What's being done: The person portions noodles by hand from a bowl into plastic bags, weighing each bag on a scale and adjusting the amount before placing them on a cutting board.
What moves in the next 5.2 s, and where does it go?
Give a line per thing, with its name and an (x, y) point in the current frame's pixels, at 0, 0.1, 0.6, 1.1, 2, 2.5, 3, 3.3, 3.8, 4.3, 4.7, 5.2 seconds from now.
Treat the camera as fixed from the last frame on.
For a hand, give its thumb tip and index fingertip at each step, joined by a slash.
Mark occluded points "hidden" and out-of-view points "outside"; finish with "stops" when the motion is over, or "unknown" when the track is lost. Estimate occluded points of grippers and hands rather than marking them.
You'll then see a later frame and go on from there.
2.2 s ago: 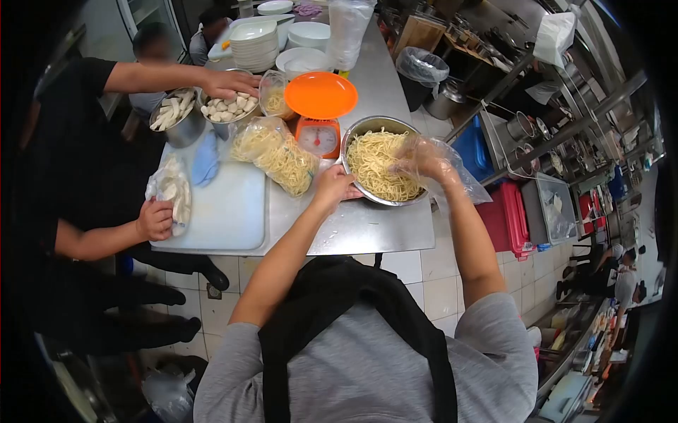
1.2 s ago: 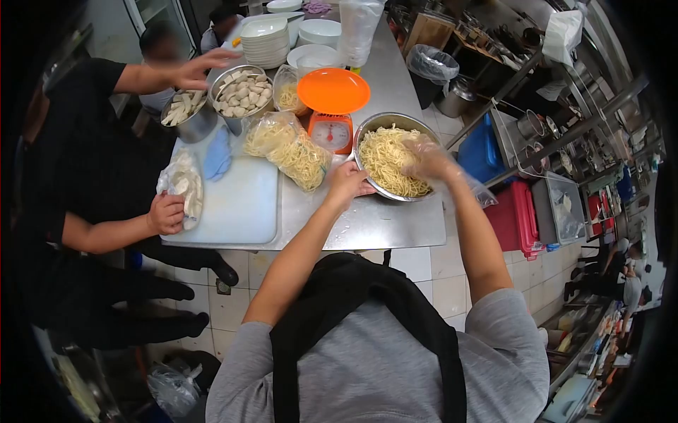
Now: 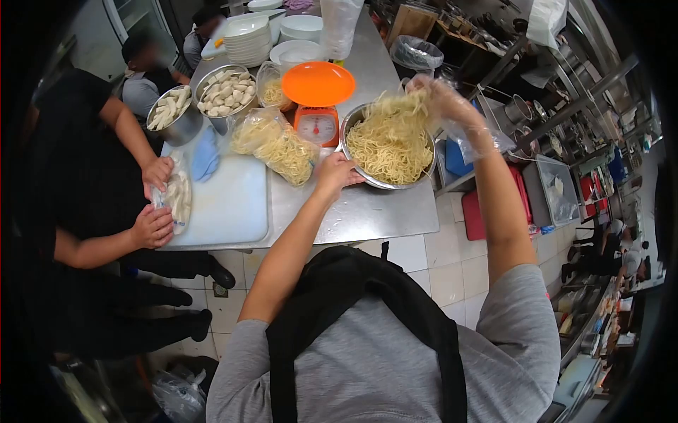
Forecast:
clear plastic bag: hidden hidden hidden (354, 3) outside (234, 175) (229, 188) (233, 185) (227, 180) (253, 193) (264, 184) (322, 120)
loose yellow noodles: (392, 137) (388, 149) (392, 146) (399, 142) (394, 142) (382, 146) (387, 145) (431, 52) (380, 146) (437, 83) (477, 59) (394, 143)
left hand: (355, 158)/(357, 160) (355, 159)/(357, 161) (357, 158)/(356, 160) (357, 6)/outside outside (202, 174)/(198, 176) (262, 214)/(268, 200) (240, 204)/(240, 186) (216, 209)/(222, 183) (238, 202)/(238, 185) (242, 209)/(243, 175) (304, 118)/(312, 80)
right hand: (413, 104)/(407, 84) (413, 145)/(412, 120) (389, 130)/(399, 111) (374, 146)/(381, 122) (379, 148)/(380, 127) (399, 119)/(404, 109) (398, 129)/(397, 108) (462, 50)/(458, 31) (387, 165)/(379, 140) (447, 53)/(442, 48) (488, 40)/(484, 25) (405, 145)/(392, 123)

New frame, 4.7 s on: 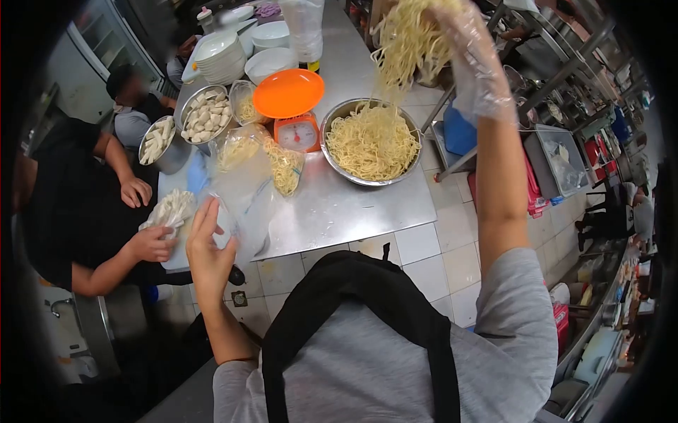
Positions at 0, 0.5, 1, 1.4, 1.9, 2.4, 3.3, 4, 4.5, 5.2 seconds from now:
clear plastic bag: (242, 206) (275, 141) (312, 40) (344, 42) (368, 85) (364, 111) (354, 101) (358, 110) (331, 124) (333, 120)
loose yellow noodles: (413, 42) (369, 142) (401, 85) (416, 95) (397, 116) (373, 95) (395, 152) stops
left hand: (225, 233)/(220, 202) (255, 145)/(257, 105) (309, 52)/(304, 29) (338, 54)/(329, 24) (372, 123)/(389, 95) (358, 82)/(357, 63) (353, 62)/(355, 35) (345, 77)/(353, 54) (336, 92)/(336, 65) (305, 85)/(317, 51)
right hand: (436, 15)/outside (382, 140)/(366, 119) (406, 73)/(397, 63) (411, 95)/(401, 76) (397, 101)/(385, 99) (378, 84)/(383, 74) (382, 76)/(389, 43) (369, 81)/(368, 75) (369, 125)/(375, 105) (361, 87)/(345, 75)

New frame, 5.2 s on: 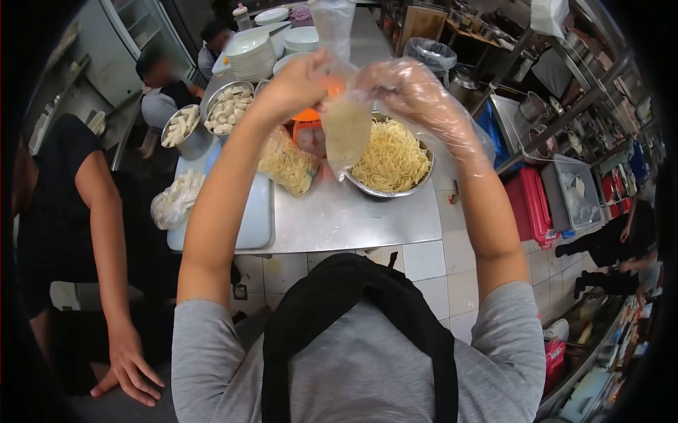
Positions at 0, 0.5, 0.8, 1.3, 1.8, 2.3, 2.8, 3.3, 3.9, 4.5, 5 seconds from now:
clear plastic bag: (345, 127) (355, 148) (350, 149) (324, 136) (334, 138) (352, 137) (363, 137) (383, 136) (376, 115) (367, 107) (385, 124)
loose yellow noodles: (392, 159) (392, 159) (403, 142) (441, 49) (382, 156) (415, 56) (421, 6) (389, 98) (389, 160) stops
left hand: (323, 91)/(338, 60) (331, 131)/(345, 100) (334, 127)/(340, 84) (323, 113)/(326, 73) (324, 113)/(327, 74) (347, 113)/(347, 78) (368, 111)/(366, 81) (388, 108)/(398, 81) (374, 89)/(392, 63) (370, 68)/(381, 57) (375, 94)/(395, 68)
right hand: (374, 98)/(359, 85) (390, 127)/(392, 110) (400, 112)/(400, 101) (451, 33)/(442, 16) (391, 154)/(390, 144) (420, 49)/(417, 51) outside (397, 111)/(395, 102) (419, 122)/(408, 89) (425, 91)/(413, 83) (427, 106)/(433, 58)

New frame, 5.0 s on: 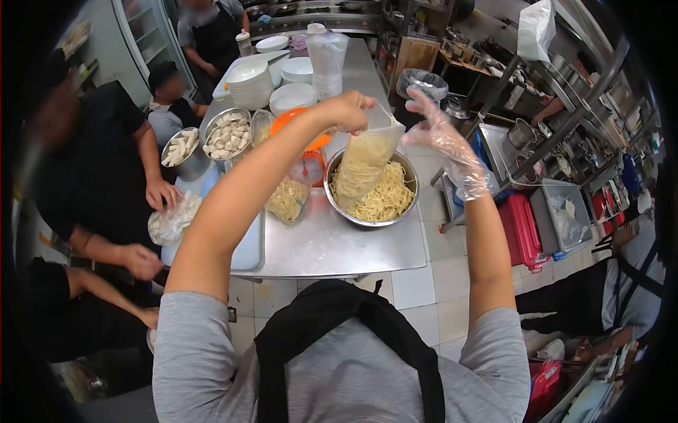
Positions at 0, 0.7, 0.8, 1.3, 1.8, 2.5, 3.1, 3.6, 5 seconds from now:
clear plastic bag: (366, 157) (331, 147) (330, 142) (337, 155) (335, 144) (314, 130) (297, 125) (273, 113) (233, 202)
loose yellow noodles: (381, 194) (381, 194) (381, 194) (381, 194) (381, 194) (381, 194) (362, 189) (364, 187) (369, 183)
left hand: (357, 129)/(377, 104) (322, 111)/(338, 85) (319, 107)/(338, 79) (330, 119)/(338, 92) (315, 98)/(327, 74) (326, 114)/(339, 96) (350, 120)/(351, 118) (258, 80)/(271, 66) (206, 187)/(203, 180)
right hand: (403, 139)/(412, 94) (373, 123)/(364, 110) (369, 109)/(365, 100) (369, 141)/(378, 146) (369, 126)/(365, 115) (392, 175)/(390, 167) (372, 194)/(376, 172) (381, 178)/(384, 159) (372, 203)/(373, 177)

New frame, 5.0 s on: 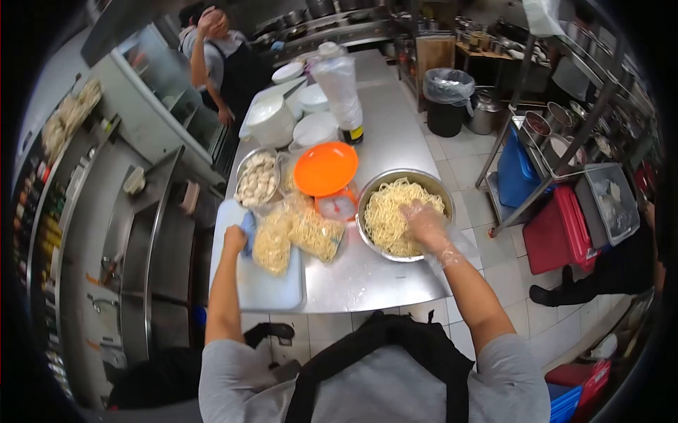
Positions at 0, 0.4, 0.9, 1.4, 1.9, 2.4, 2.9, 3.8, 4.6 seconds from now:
clear plastic bag: hidden (333, 77) (323, 42) (244, 157) (262, 275) (259, 283) (247, 306) (287, 316) (307, 285)
loose yellow noodles: (400, 216) (399, 212) (397, 208) (389, 206) (378, 215) (370, 202) (379, 219) (372, 215) (349, 167)
left hand: (244, 232)/(239, 225) (317, 80)/(309, 59) (296, 11)/(294, 10) (186, 112)/(203, 105) (232, 280)/(226, 277) (261, 294)/(256, 286) (238, 294)/(228, 294) (284, 318)/(286, 312) (297, 306)/(301, 286)
right hand: (406, 236)/(405, 208) (413, 224)/(406, 211) (413, 223)/(406, 210) (411, 188)/(413, 175) (394, 212)/(403, 172) (407, 184)/(404, 159) (394, 231)/(397, 191) (412, 207)/(411, 184) (435, 160)/(433, 116)

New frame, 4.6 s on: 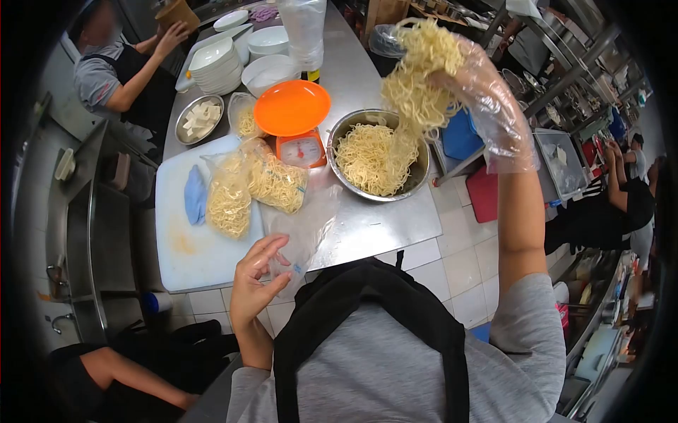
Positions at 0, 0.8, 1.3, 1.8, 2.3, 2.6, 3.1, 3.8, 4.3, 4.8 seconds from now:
clear plastic bag: (297, 241) (354, 69) (365, 92) (385, 118) (367, 118) (363, 130) (364, 131) (379, 109) (316, 86) (328, 89)
loose yellow noodles: (422, 76) (388, 153) (405, 155) (398, 135) (390, 146) (393, 174) (393, 174) (393, 174) (371, 162) (375, 162)
left hand: (287, 271)/(291, 244) (344, 86)/(346, 72) (368, 143)/(389, 118) (382, 153)/(395, 110) (376, 108)/(368, 76) (368, 109)/(365, 77) (369, 100)/(370, 68) (355, 76)/(363, 45) (302, 43)/(310, 8) (306, 45)/(314, 13)
right hand: (467, 93)/(459, 53) (400, 155)/(395, 136) (408, 135)/(396, 129) (389, 128)/(380, 118) (388, 144)/(393, 123) (383, 111)/(382, 103) (388, 127)/(392, 110) (407, 75)/(407, 65) (374, 159)/(375, 142) (383, 156)/(381, 142)

